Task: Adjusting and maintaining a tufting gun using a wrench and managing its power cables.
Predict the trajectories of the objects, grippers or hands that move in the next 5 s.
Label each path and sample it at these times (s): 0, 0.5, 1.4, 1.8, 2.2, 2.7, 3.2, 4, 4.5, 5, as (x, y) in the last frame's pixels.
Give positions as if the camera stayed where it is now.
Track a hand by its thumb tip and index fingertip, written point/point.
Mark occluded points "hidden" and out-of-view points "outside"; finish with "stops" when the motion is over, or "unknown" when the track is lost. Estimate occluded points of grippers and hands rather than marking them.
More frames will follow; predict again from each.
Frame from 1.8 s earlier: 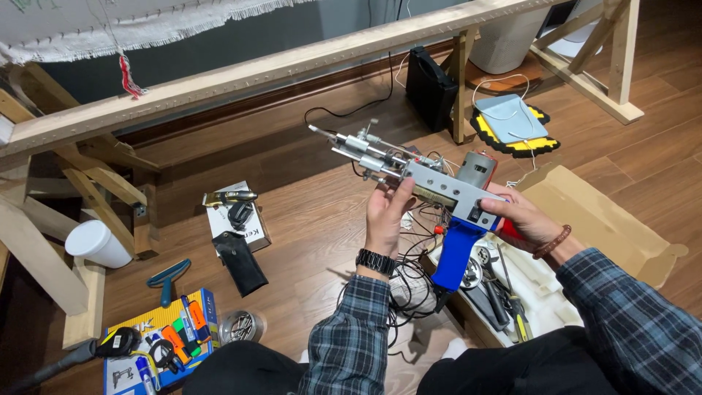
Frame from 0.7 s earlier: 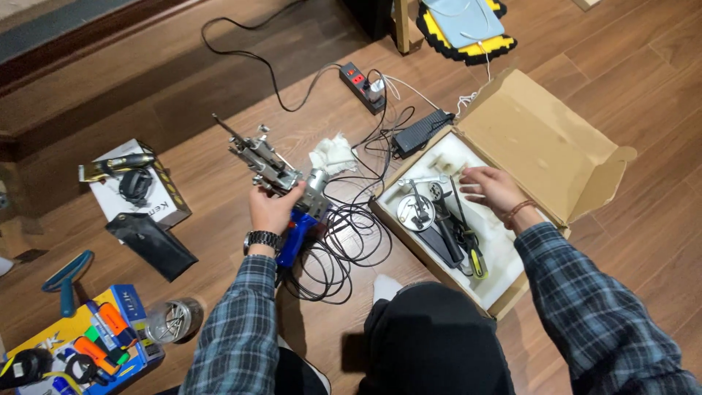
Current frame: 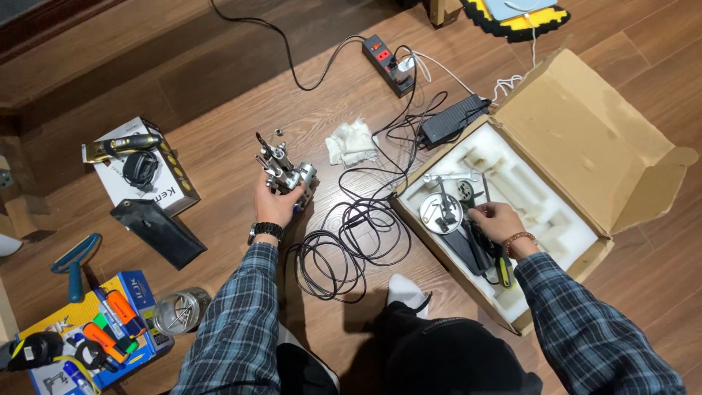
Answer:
tufting gun with blue grip: (290, 182) (286, 173) (270, 177) (279, 187) (288, 182) (278, 174) (284, 177) (300, 184) (301, 188) (310, 199)
dark side handle with round head: (474, 236) (474, 236) (474, 236) (474, 236) (474, 236) (474, 236) (474, 236) (474, 236) (474, 236) (467, 222)
coiled black power cable: (347, 248) (347, 248) (347, 248) (347, 248) (347, 248) (343, 258) (357, 273) (350, 268) stops
left hand: (303, 185)/(283, 171) (305, 173)/(284, 163) (300, 174)/(272, 174) (301, 185)/(273, 179) (309, 187)/(284, 173) (301, 176)/(276, 165) (307, 184)/(285, 172) (318, 197)/(296, 179) (322, 203)/(282, 180) (352, 219)/(361, 235)
right hand: (467, 214)/(475, 215) (432, 196)/(432, 190) (380, 221)/(380, 213) (472, 207)/(481, 199) (463, 218)/(480, 205) (322, 273)/(305, 242) (342, 277)/(339, 275) (448, 225)/(447, 218) (472, 212)/(475, 206) (470, 213)/(475, 208)

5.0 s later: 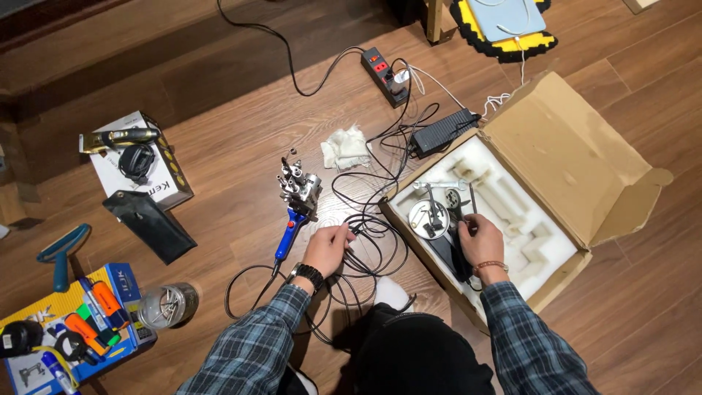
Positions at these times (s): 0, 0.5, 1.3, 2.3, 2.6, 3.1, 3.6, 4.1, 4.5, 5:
dark side handle with round head: (457, 233) (476, 235) (410, 268) (367, 296) (347, 273) (328, 265) (319, 272) (292, 271) (276, 249) (263, 227)
left hand: (346, 225)/(355, 242) (371, 225)/(369, 233) (378, 196)/(358, 101) (309, 163)/(309, 165) (298, 161)/(302, 166) (296, 157)/(296, 141) (290, 161)/(294, 149) (281, 170)/(288, 159) (292, 194)/(285, 145) (286, 176)/(280, 160)
right hand: (460, 224)/(465, 220) (468, 220)/(468, 217) (389, 188)/(377, 173) (348, 210)/(340, 203) (344, 200)/(331, 198) (345, 189)/(325, 182) (333, 197)/(315, 194) (309, 211)/(302, 210) (302, 195)/(301, 195) (291, 189)/(293, 192)

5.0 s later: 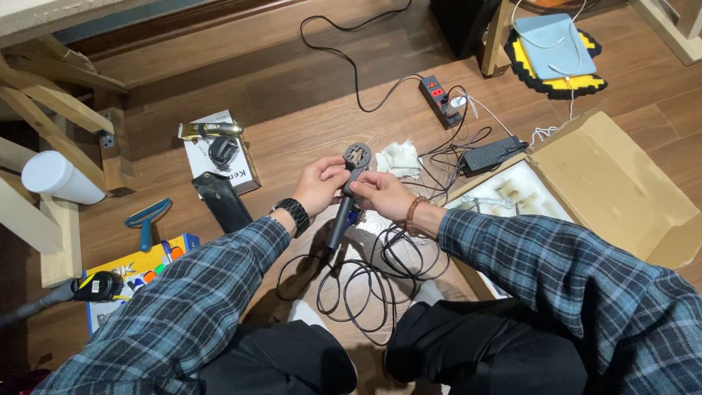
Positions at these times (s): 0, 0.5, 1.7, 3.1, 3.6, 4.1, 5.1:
tufting gun with blue grip: (354, 211) (354, 211) (354, 211) (349, 191) stops
dark side handle with round head: (347, 197) (327, 183) (339, 194) (332, 204) (328, 204) stops
left hand: (348, 172)/(343, 160) (325, 158)/(323, 148) (342, 167)/(338, 145) (338, 177)/(335, 169) (340, 176)/(338, 159) (339, 178)/(339, 155) (354, 183)/(342, 160)
right hand: (351, 185)/(352, 188) (387, 161)/(377, 153) (362, 159)/(357, 138) (360, 171)/(353, 154) (359, 173)/(352, 157) stops

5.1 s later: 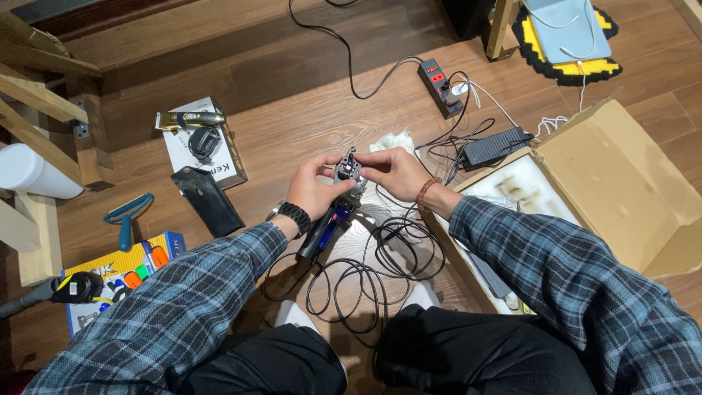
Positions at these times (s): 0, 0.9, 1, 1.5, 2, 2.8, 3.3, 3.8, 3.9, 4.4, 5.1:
long black hex key: hidden (478, 216) (478, 216) (478, 216) (478, 216) (486, 213) (508, 214) (502, 209) (501, 205) (495, 211) (492, 212)
right hand: (359, 175)/(352, 158) (448, 122)/(446, 114) (482, 122)/(480, 115) (493, 209)/(493, 201) (493, 219)/(490, 212) (478, 227)/(481, 219) (499, 230)/(506, 224) (495, 223)/(501, 217) (494, 220)/(500, 213) (491, 222)/(490, 216) (478, 227)/(477, 222)

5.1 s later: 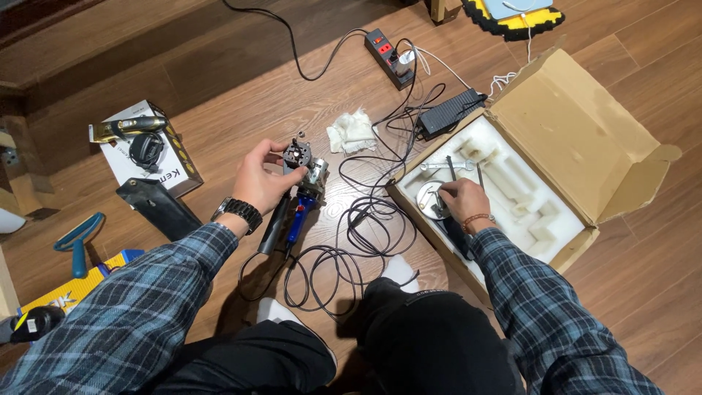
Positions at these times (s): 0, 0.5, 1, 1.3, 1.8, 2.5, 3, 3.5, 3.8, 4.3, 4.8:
dark side handle with round head: (281, 202) (279, 205) (282, 204) (282, 207) (283, 211) (285, 208) (283, 208) (278, 211) (277, 210) (275, 206) (295, 192)
small dark screw: hidden hidden (352, 159) (312, 164) (307, 171) hidden hidden hidden hidden hidden hidden
left hand: (304, 166)/(288, 144) (304, 167)/(289, 145) (306, 169)/(289, 148) (307, 171)/(290, 147) (310, 173)/(293, 148) (308, 170)/(292, 148) (311, 171)/(294, 149) (308, 175)/(292, 148) (307, 173)/(292, 147) (307, 176)/(293, 148) (308, 194)/(303, 166)
right hand: (442, 194)/(441, 189) (442, 189)/(445, 182) (353, 173)/(355, 146) (316, 170)/(318, 153) (313, 174)/(316, 166) (453, 186)/(449, 177) (418, 174)/(419, 167) (331, 168)/(327, 150) (321, 194)/(319, 170) (320, 191)/(318, 176) (318, 206)/(311, 164)

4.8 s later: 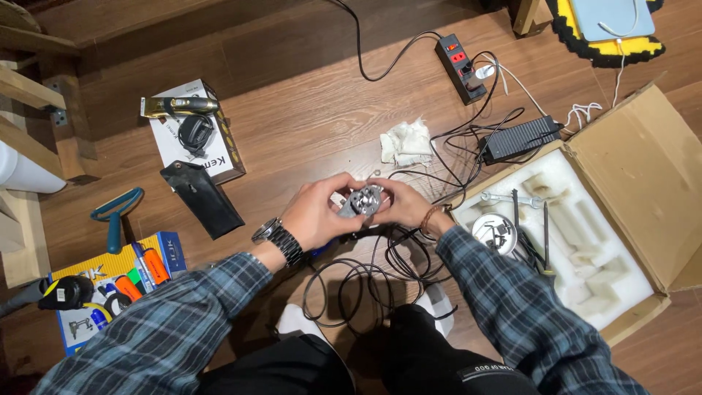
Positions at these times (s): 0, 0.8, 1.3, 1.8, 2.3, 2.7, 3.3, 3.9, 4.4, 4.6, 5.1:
dark side handle with round head: (347, 210) (352, 225) stops
left hand: (366, 222)/(362, 188) (366, 235)/(365, 203) (366, 239)/(366, 200) (365, 235)/(358, 205) (369, 240)/(363, 205) (367, 235)/(355, 208) stops
right hand: (367, 225)/(364, 177) (391, 226)/(392, 195) (376, 232)/(369, 205) (375, 232)/(372, 205) (380, 227)/(369, 205) (378, 228)/(369, 206) (378, 226)/(371, 203) (473, 201)/(472, 188) (514, 233)/(513, 226) (508, 238)/(508, 232) (501, 238)/(505, 232)

